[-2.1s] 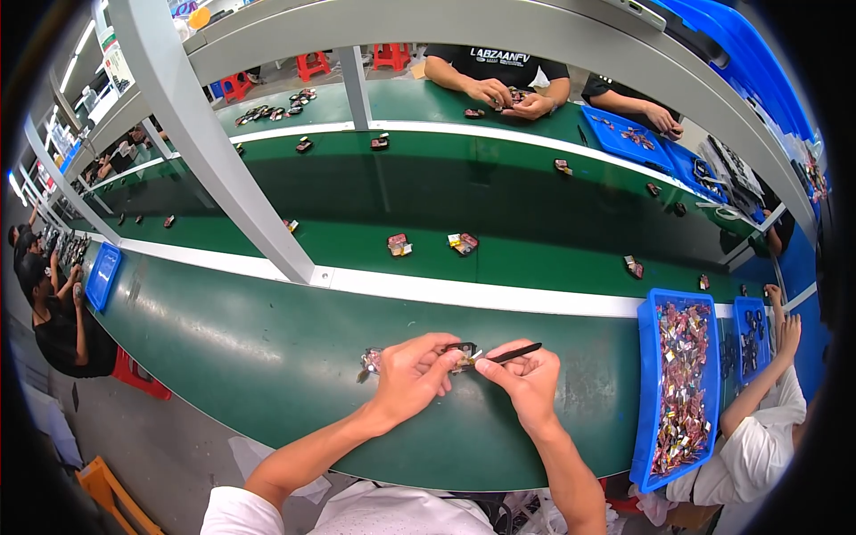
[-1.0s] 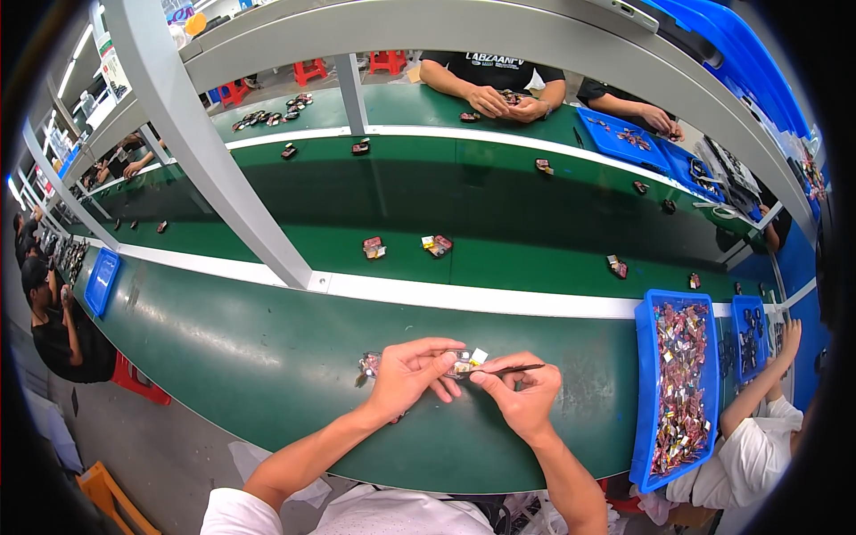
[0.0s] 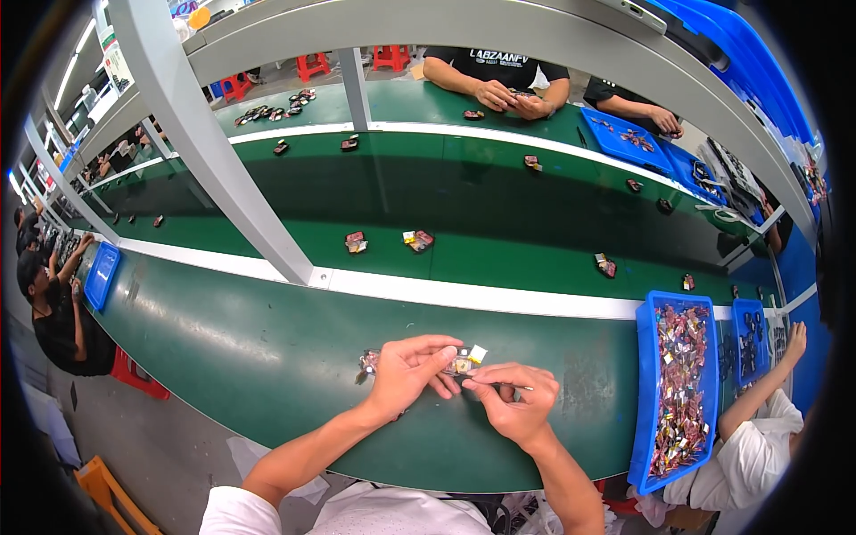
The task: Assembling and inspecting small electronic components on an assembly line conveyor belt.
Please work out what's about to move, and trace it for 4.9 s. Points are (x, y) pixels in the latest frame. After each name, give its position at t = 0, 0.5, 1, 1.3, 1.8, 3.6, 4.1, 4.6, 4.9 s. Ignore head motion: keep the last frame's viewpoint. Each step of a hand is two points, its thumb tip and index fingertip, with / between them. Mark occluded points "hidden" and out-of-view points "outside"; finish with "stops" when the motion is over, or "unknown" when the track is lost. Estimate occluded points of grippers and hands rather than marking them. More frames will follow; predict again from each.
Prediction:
black tweezers: (503, 384) (496, 387) (518, 347) (512, 357) (508, 356) (506, 366) (500, 368) (496, 368) (503, 361)
small black electronic module: (461, 362) (466, 363) (462, 256) (407, 243) stops
small black electronic module: (419, 241) (419, 241) (419, 241) (402, 243) (387, 229) (456, 360) (454, 361) (447, 363) (444, 368)
left hand: (452, 351)/(462, 343) (457, 356)/(462, 343) (471, 249)/(462, 237) (393, 244)/(383, 250) (386, 224)/(377, 236) (446, 349)/(450, 337) (449, 353)/(454, 329) stops
right hand: (472, 378)/(482, 377) (468, 377)/(476, 377) (499, 346)/(512, 339) (490, 353)/(503, 346) (486, 355)/(497, 347) (476, 370)/(486, 364) stops

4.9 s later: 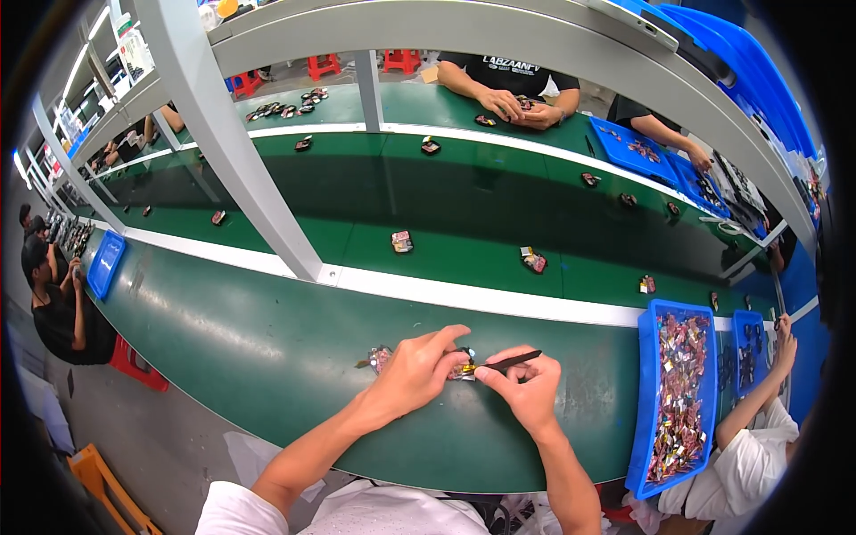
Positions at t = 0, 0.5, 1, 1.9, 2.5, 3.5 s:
black tweezers: (508, 362) (506, 362) (520, 364) (519, 374) (509, 378) (497, 398)
left hand: (460, 355)/(467, 331) (463, 357)/(467, 340) (463, 358)/(473, 351) (466, 350)/(479, 341) (458, 355)/(470, 341) (465, 360)/(470, 349)
right hand: (480, 369)/(491, 362) (480, 371)/(488, 366) (491, 368)/(501, 363) (489, 370)/(500, 367) (481, 377)/(494, 371) (480, 384)/(476, 385)

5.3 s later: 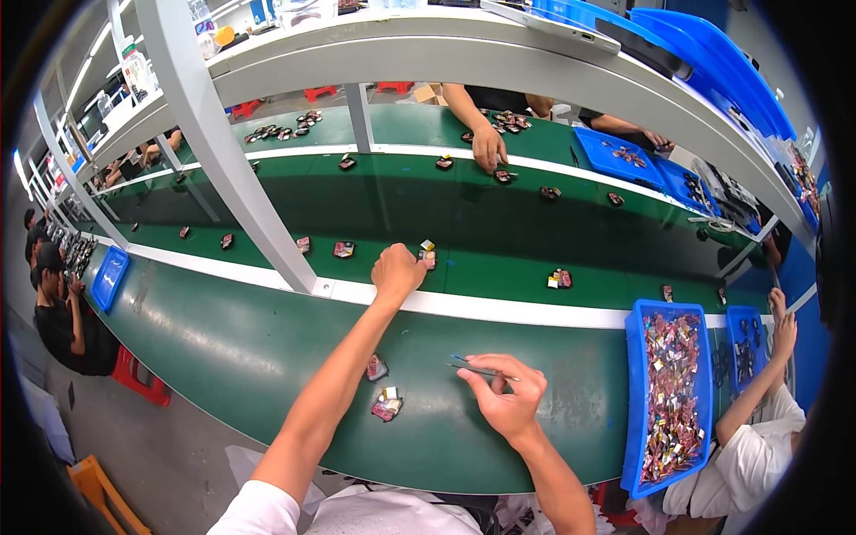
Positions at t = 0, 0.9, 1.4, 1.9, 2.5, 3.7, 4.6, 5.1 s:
black tweezers: hidden (499, 364) (500, 363) (501, 360) (504, 361) (507, 376) (506, 387) (498, 400)
small black electronic module: (427, 255) (445, 354) (444, 350) (448, 349) (452, 352) (466, 358) (473, 360) (480, 364)
left hand: (431, 262)/(408, 265) (439, 349)/(440, 345) (440, 350)/(443, 343) (446, 354)/(450, 343) (447, 355)/(453, 344) (456, 359)/(463, 348) (460, 357)/(467, 349) (466, 362)/(468, 350)

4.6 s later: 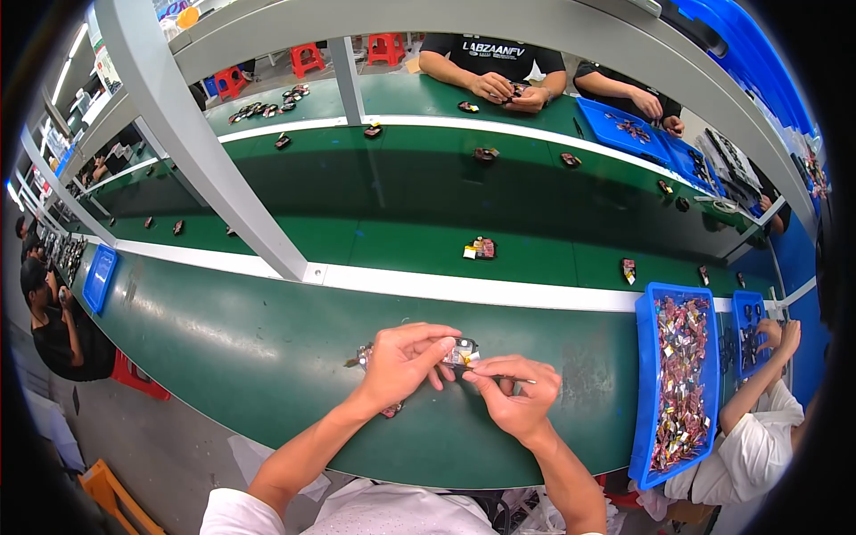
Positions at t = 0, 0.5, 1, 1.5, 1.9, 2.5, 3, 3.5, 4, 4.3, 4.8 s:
black tweezers: (500, 377) (492, 391) (492, 366) (486, 366) (482, 365) (497, 349) (493, 352) (490, 353) (497, 349) (497, 349) (500, 358)
small black electronic module: (460, 353) (478, 359) (366, 225) (272, 221) stops
small black electronic module: (479, 249) (479, 249) (479, 249) (462, 250) (446, 246) (423, 337) (428, 345) (425, 344) (429, 344) stops
left hand: (450, 343)/(458, 333) (458, 348)/(460, 334) (359, 214)/(353, 213) (433, 248)/(430, 250) (430, 233)/(420, 243) (426, 319)/(419, 321) (438, 339)/(431, 338) (439, 339)/(432, 337) (443, 343)/(440, 337) (442, 343)/(445, 335) (440, 341)/(452, 332)
right hand: (471, 372)/(482, 371) (474, 377)/(470, 378) (473, 360)/(483, 357) (468, 361)/(477, 358) (461, 362)/(471, 358) (470, 353)/(480, 346) (467, 357)/(477, 350) (464, 358)/(474, 350) (469, 355)/(477, 350) stops

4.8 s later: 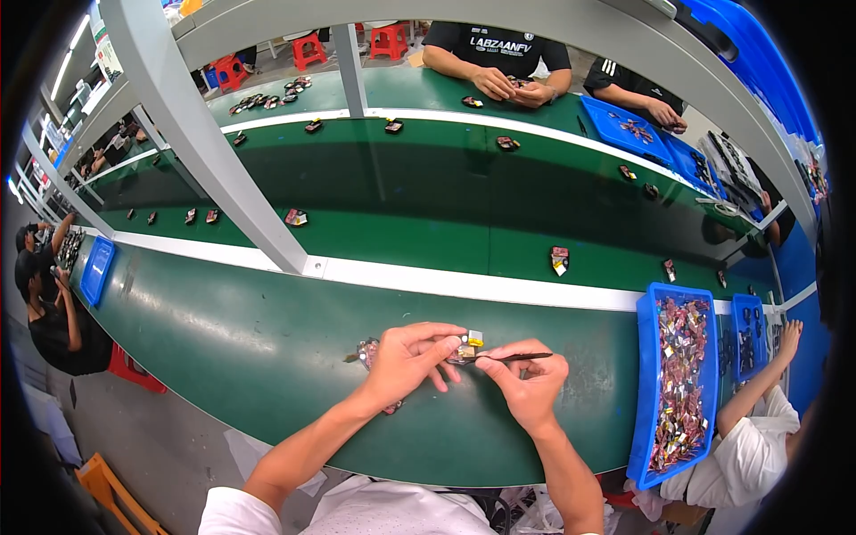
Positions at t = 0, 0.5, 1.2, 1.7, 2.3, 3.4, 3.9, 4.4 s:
black tweezers: (512, 357) (513, 356) (506, 360) (501, 368) (502, 371) (494, 380) stops
right hand: (482, 358)/(493, 353) (483, 359)/(493, 353) (476, 363)/(487, 356) (472, 366)/(484, 363) (474, 366)/(483, 365) (469, 369)/(475, 371) stops

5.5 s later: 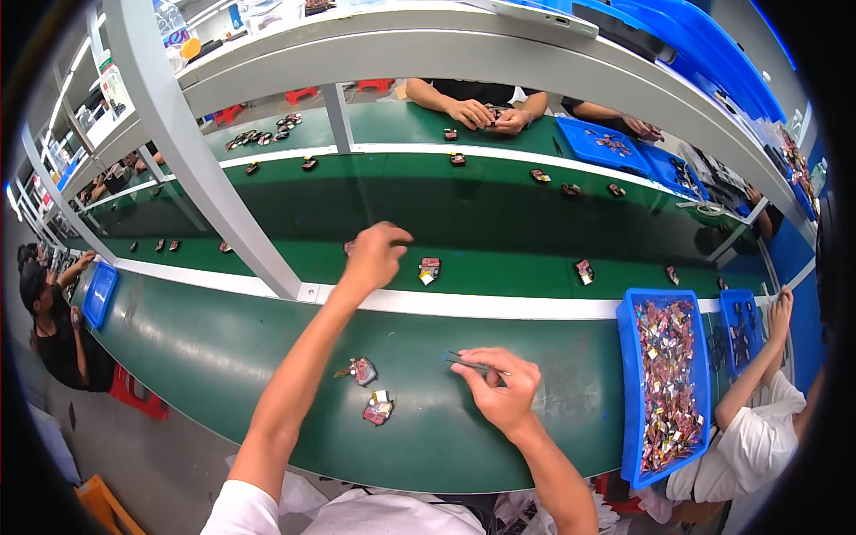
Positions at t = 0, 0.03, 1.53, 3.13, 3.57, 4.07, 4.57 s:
black tweezers: (477, 366) (475, 365) (482, 363) (490, 356) stops
small black electronic module: (429, 270) (429, 270) (438, 356) (441, 351) (440, 349) (443, 354) (435, 352)
left hand: (402, 251)/(406, 237) (406, 251)/(412, 238) (429, 352)/(425, 349) (429, 348)/(425, 343) (428, 353)/(420, 343) (430, 356)/(423, 347) (426, 349)/(422, 345)

